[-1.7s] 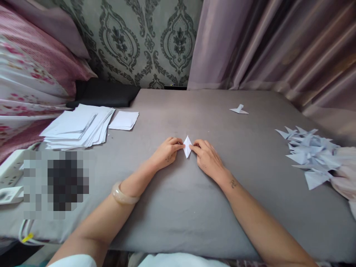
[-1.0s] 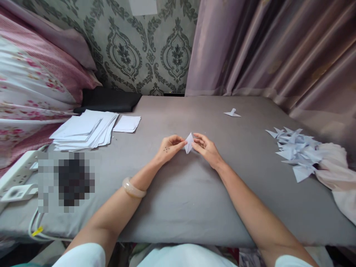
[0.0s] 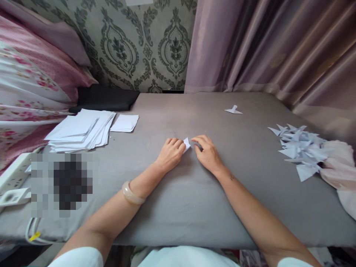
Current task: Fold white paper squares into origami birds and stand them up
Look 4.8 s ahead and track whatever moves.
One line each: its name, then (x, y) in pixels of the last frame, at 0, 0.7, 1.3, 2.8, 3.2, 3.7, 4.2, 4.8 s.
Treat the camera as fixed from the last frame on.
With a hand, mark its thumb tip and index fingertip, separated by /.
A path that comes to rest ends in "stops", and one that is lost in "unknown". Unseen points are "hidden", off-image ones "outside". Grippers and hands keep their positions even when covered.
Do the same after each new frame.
left hand: (182, 150)/(184, 151) (182, 148)/(184, 149) (183, 144)/(183, 147) (183, 152)/(185, 149) (176, 151)/(184, 151) (185, 148)/(183, 147) (182, 141)/(180, 135) (185, 145)/(184, 141)
right hand: (198, 146)/(189, 141) (191, 150)/(188, 149) (191, 146)/(189, 149) (194, 151)/(185, 146) (198, 153)/(186, 147) (201, 150)/(189, 143) (201, 141)/(198, 137) (193, 144)/(196, 142)

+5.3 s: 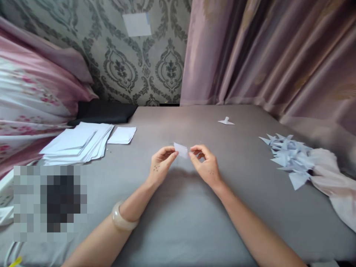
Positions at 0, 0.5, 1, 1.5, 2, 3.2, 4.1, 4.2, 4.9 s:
white folded paper bird: (181, 151) (183, 152) (185, 156) (182, 156) (182, 158) (181, 159) (183, 157) (182, 157) (177, 154)
left hand: (178, 153)/(176, 150) (182, 158)/(181, 152) (181, 160)/(182, 156) (180, 157)/(181, 154) (182, 160)/(184, 151) (181, 158)/(180, 155) (182, 156)/(180, 158) (182, 156)/(181, 158) (180, 154)/(177, 158)
right hand: (191, 153)/(191, 150) (187, 154)/(186, 155) (189, 154)/(185, 156) (184, 157)/(184, 157) (185, 160)/(183, 160) (183, 159)/(182, 158) (184, 157)/(185, 156) (184, 157)/(185, 156) (178, 160)/(180, 167)

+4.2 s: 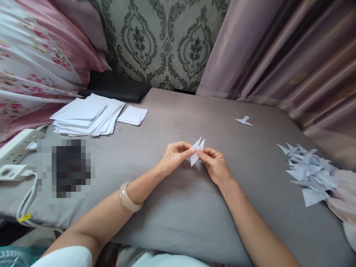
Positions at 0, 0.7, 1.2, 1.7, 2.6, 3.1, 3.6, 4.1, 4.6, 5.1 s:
white folded paper bird: (196, 151) (191, 147) (189, 147) (192, 146) (196, 149) (196, 152) (197, 151) (196, 153) (199, 155) (198, 158)
left hand: (198, 150)/(195, 152) (194, 148)/(190, 150) (192, 147)/(188, 149) (195, 147)/(191, 147) (201, 154)/(200, 151) (202, 156)/(200, 155) (202, 156)/(200, 156) (201, 156)/(199, 156) stops
right hand: (199, 152)/(199, 151) (192, 154)/(192, 161) (189, 154)/(188, 162) (190, 157)/(190, 163) (201, 152)/(200, 154) (202, 153)/(203, 151) (199, 153)/(199, 150) (200, 153)/(198, 152) (199, 153)/(197, 153) (201, 150)/(199, 156)

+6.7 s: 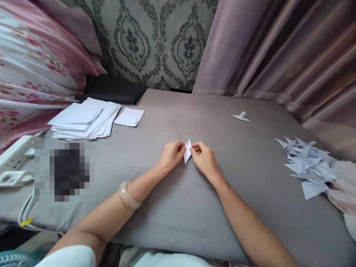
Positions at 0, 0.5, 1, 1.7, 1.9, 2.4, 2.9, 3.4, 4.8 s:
right hand: (192, 149)/(191, 148) (196, 155)/(189, 153) (193, 151)/(191, 153) stops

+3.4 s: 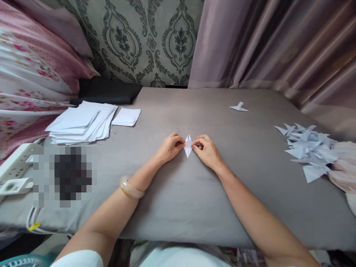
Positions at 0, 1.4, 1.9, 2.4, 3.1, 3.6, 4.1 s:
right hand: (193, 146)/(192, 146) (192, 143)/(193, 147) (191, 143)/(194, 148) (191, 143)/(193, 147) (192, 146)/(187, 145) (197, 153)/(189, 146) (197, 151)/(190, 146)

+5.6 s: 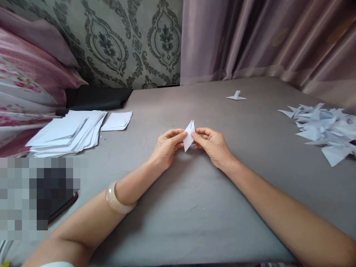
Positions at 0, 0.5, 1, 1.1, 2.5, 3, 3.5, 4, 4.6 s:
white folded paper bird: (189, 136) (191, 146) (192, 146) (193, 146) (192, 140) stops
left hand: (188, 133)/(185, 134) (182, 150)/(190, 146) (184, 150)/(190, 147) (184, 149)/(190, 147) (189, 143)/(185, 148) stops
right hand: (191, 133)/(192, 132) (194, 141)/(192, 143) (201, 148)/(195, 149) (200, 149)/(195, 149) (196, 142)/(199, 148) (194, 145)/(195, 145) (193, 146)/(192, 147) (194, 143)/(198, 149) (196, 142)/(197, 146)

